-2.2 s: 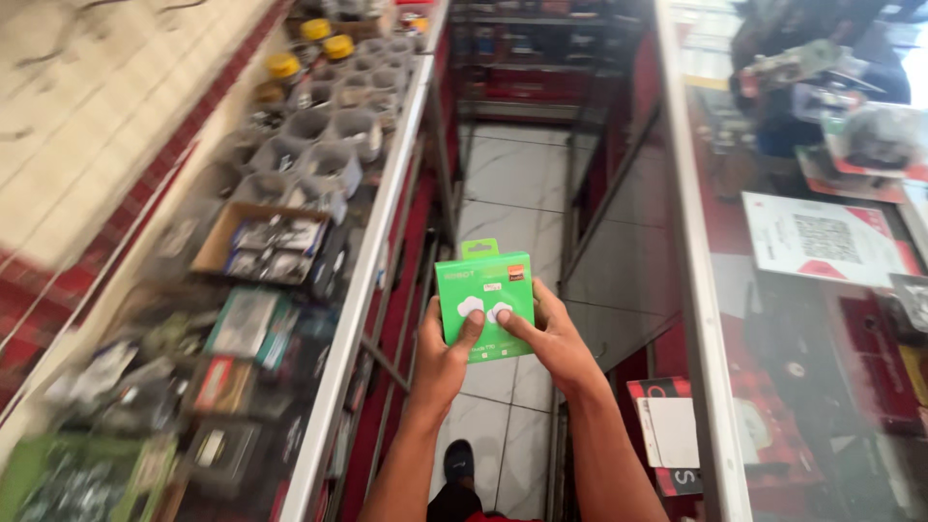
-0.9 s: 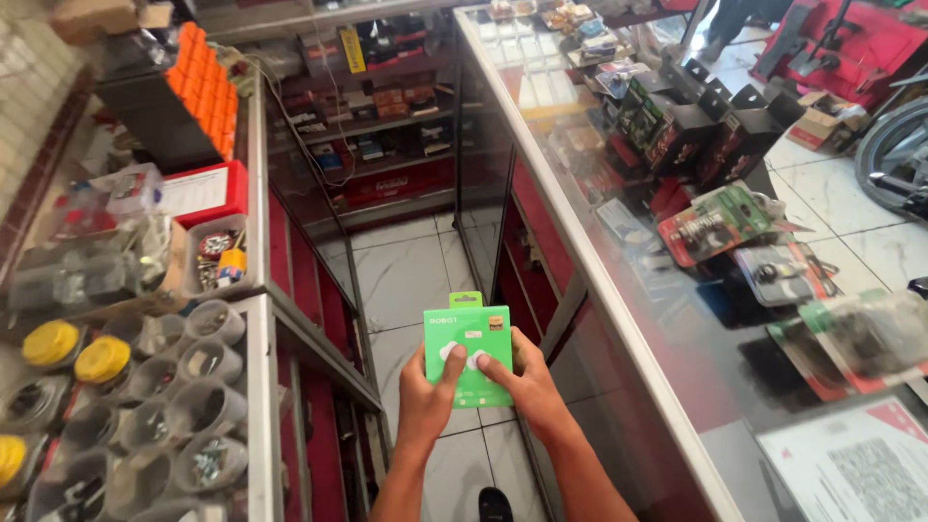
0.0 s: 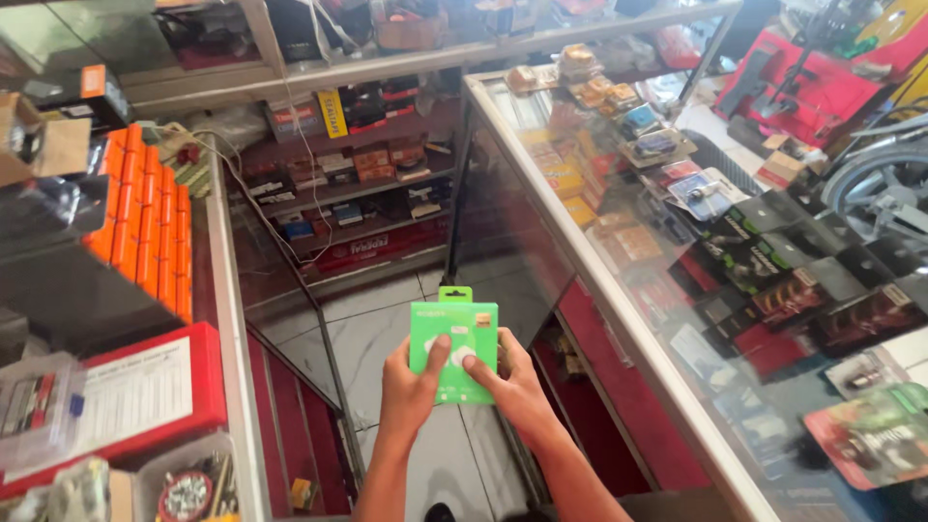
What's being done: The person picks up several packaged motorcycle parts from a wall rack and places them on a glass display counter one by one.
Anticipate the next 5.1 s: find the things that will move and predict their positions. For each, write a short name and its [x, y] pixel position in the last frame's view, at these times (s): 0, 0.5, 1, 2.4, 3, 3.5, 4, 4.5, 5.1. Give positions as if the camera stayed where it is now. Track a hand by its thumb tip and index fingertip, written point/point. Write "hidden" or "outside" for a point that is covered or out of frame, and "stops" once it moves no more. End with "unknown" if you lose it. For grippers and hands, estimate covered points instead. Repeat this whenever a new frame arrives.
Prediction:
green earbuds box: [454, 352] [401, 214] [453, 125] [538, 82] stops
left hand: [446, 338]/[450, 336] [391, 215]/[397, 221] [438, 147]/[430, 129] [513, 104]/[521, 83] [516, 89]/[522, 73] [511, 92]/[524, 71] stops
right hand: [465, 359]/[469, 338] [413, 222]/[418, 212] [462, 139]/[471, 134] [522, 114]/[547, 114] [522, 111]/[549, 112] [529, 111]/[557, 108] [528, 110]/[557, 105] [533, 111]/[560, 108] [536, 114]/[563, 113]

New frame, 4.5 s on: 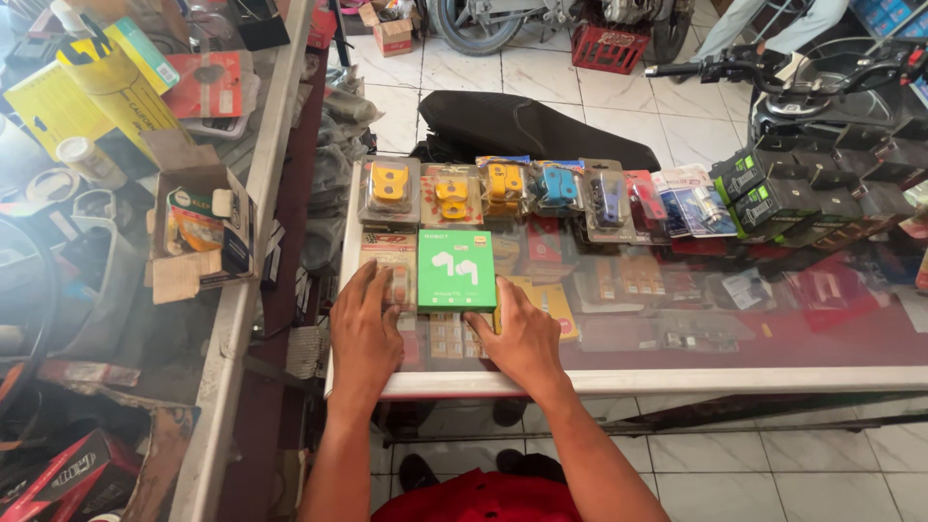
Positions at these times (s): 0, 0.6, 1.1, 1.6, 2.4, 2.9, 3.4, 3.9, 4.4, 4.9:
left hand: [393, 310]/[385, 270] [406, 311]/[396, 272] [533, 349]/[531, 315] [762, 503]/[802, 466] outside outside outside outside outside outside
right hand: [468, 315]/[493, 276] [479, 316]/[506, 279] [565, 363]/[587, 326] [790, 515]/[842, 492] outside outside outside outside outside outside

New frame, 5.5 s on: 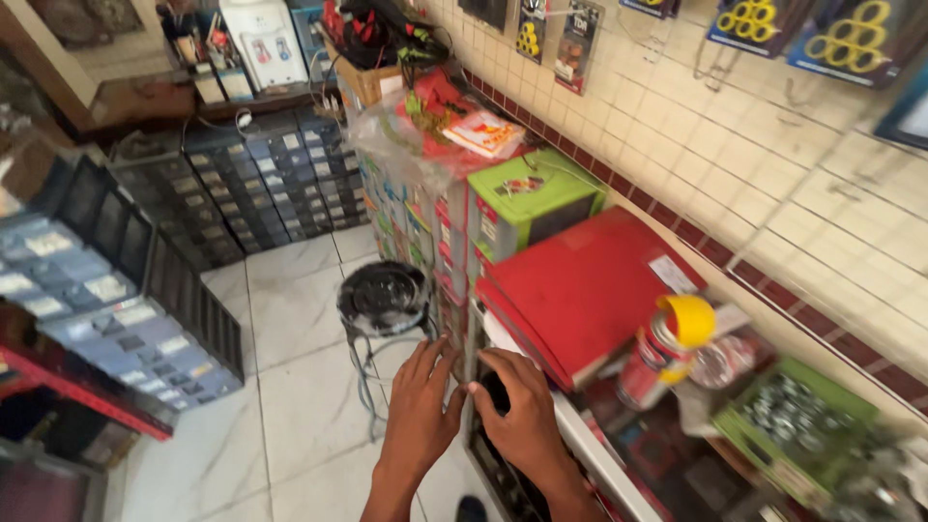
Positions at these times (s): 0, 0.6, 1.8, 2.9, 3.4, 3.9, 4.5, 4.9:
TDR blister pack of orange rollers: [577, 46] [577, 46] [577, 46] [559, 58] [527, 55] [525, 60] [511, 80] [510, 102]
left hand: [465, 388]/[453, 350] [455, 252]/[458, 220] outside outside/[528, 2] outside outside outside/[471, 1] [461, 8]/[461, 11]
right hand: [476, 386]/[483, 351] [449, 259]/[459, 229] [512, 71]/[538, 67] [527, 39]/[532, 33] [493, 24]/[497, 20] [486, 24]/[490, 20] [469, 43]/[473, 37] [467, 57]/[467, 52]

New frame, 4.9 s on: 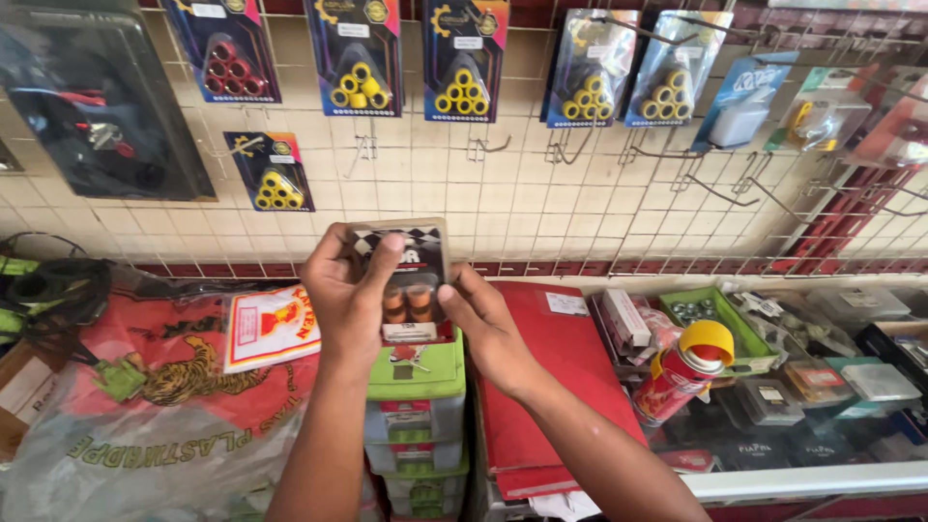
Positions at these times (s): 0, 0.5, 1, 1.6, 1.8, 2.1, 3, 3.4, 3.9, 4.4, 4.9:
TDR blister pack of orange rollers: [403, 281] [590, 307] outside outside outside outside outside outside outside outside outside
left hand: [395, 240]/[380, 241] [585, 265]/[566, 273] [924, 338]/[899, 330] outside outside outside outside outside outside outside outside
right hand: [440, 290]/[422, 282] [576, 349]/[582, 291] [878, 409]/[868, 367] outside outside outside outside outside outside outside outside

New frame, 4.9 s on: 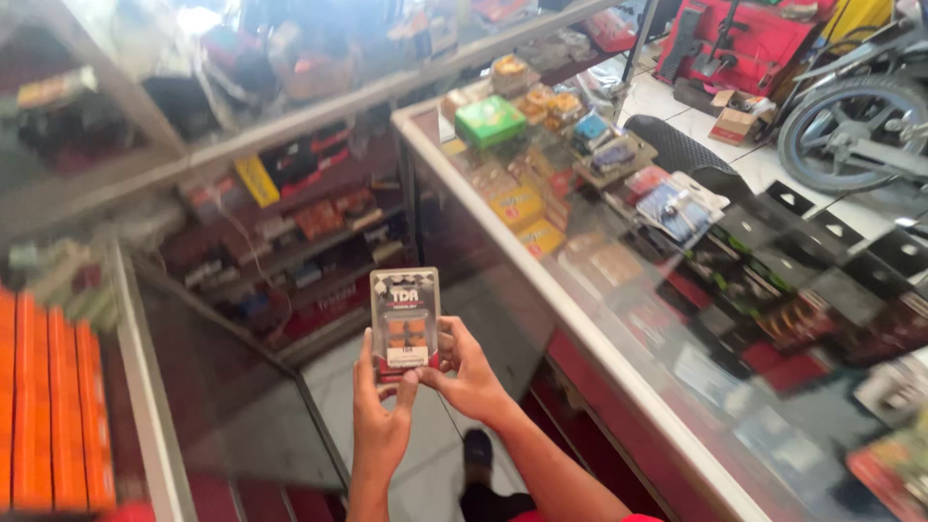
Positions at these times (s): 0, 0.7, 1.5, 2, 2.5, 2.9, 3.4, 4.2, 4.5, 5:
TDR blister pack of orange rollers: [405, 325] [440, 192] [442, 191] [484, 200] [502, 188] [507, 177] [509, 175] [509, 175] [509, 175] hidden
left hand: [413, 371]/[369, 330] [442, 210]/[416, 174] [422, 188]/[421, 174] [447, 182]/[447, 163] [462, 181]/[466, 160] [467, 172]/[470, 149] [466, 166]/[467, 144] [572, 307]/[596, 283] [602, 452]/[647, 431] outside
right hand: [413, 372]/[421, 324] [441, 224]/[462, 197] [424, 208]/[462, 196] [462, 213]/[501, 196] [483, 197]/[520, 181] [489, 186]/[528, 171] [489, 180]/[531, 167] [573, 311]/[607, 296] [596, 468]/[643, 470] outside

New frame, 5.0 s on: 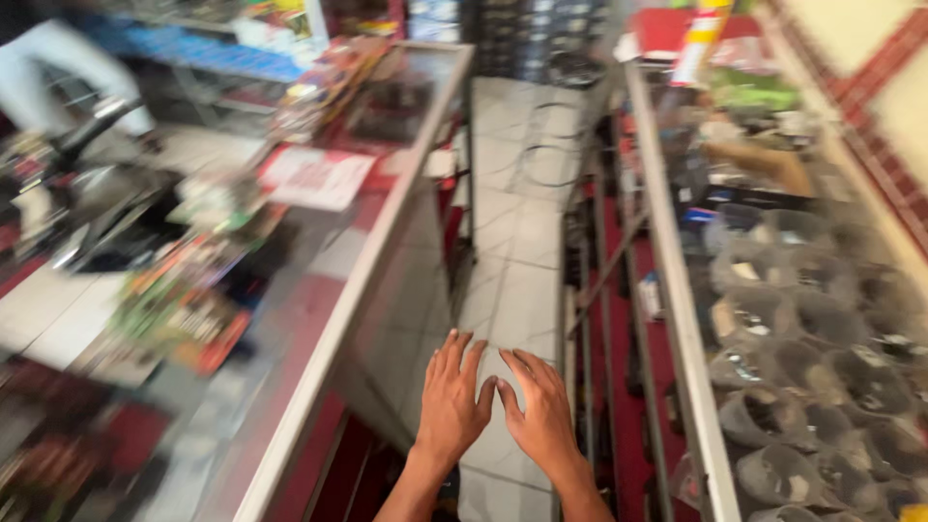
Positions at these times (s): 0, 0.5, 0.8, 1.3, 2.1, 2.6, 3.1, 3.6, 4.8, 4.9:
left hand: [491, 378]/[481, 340] [520, 276]/[518, 241] [534, 231]/[534, 202] [581, 154]/[583, 132] [603, 79]/[604, 61] [594, 28]/[600, 8] outside outside outside outside
right hand: [501, 381]/[503, 349] [528, 285]/[541, 260] [540, 240]/[554, 220] [588, 160]/[599, 145] [613, 85]/[620, 72] [604, 25]/[612, 11] outside outside outside outside

